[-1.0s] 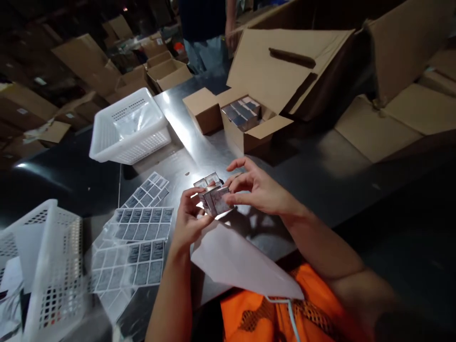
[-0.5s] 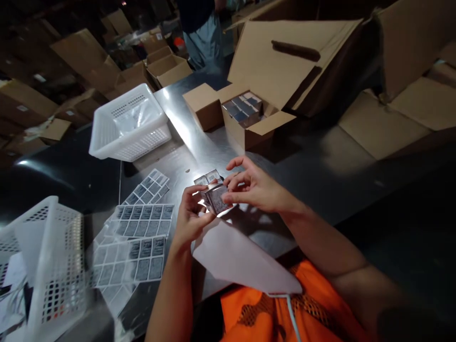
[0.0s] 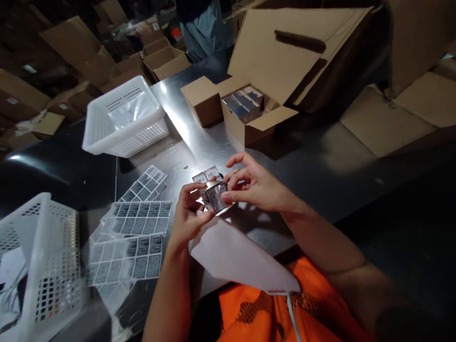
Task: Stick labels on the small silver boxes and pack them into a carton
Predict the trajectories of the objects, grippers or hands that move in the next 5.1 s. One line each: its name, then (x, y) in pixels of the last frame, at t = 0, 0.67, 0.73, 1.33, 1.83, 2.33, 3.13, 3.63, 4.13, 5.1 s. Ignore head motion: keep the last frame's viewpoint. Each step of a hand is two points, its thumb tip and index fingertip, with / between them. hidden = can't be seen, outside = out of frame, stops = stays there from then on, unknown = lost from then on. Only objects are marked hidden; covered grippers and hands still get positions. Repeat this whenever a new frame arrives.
small silver box: (218, 197) (220, 206) (218, 209) (266, 96) hidden hidden hidden hidden hidden hidden
white label backing sheet: (237, 257) (218, 273) (214, 279) (221, 275) (210, 274) (196, 269) outside outside hidden hidden
sheet of gray labels: (139, 219) (139, 219) (139, 219) (139, 219) (139, 219) (139, 219) (139, 219) (137, 219) (123, 207) (149, 193)
left hand: (219, 208)/(204, 189) (205, 203)/(201, 202) (206, 203)/(200, 208) (190, 193)/(207, 192) (197, 192)/(216, 191) (178, 186)/(195, 184) unknown
right hand: (221, 199)/(228, 171) (217, 207)/(207, 176) (216, 212)/(203, 182) (274, 100)/(263, 94) unknown

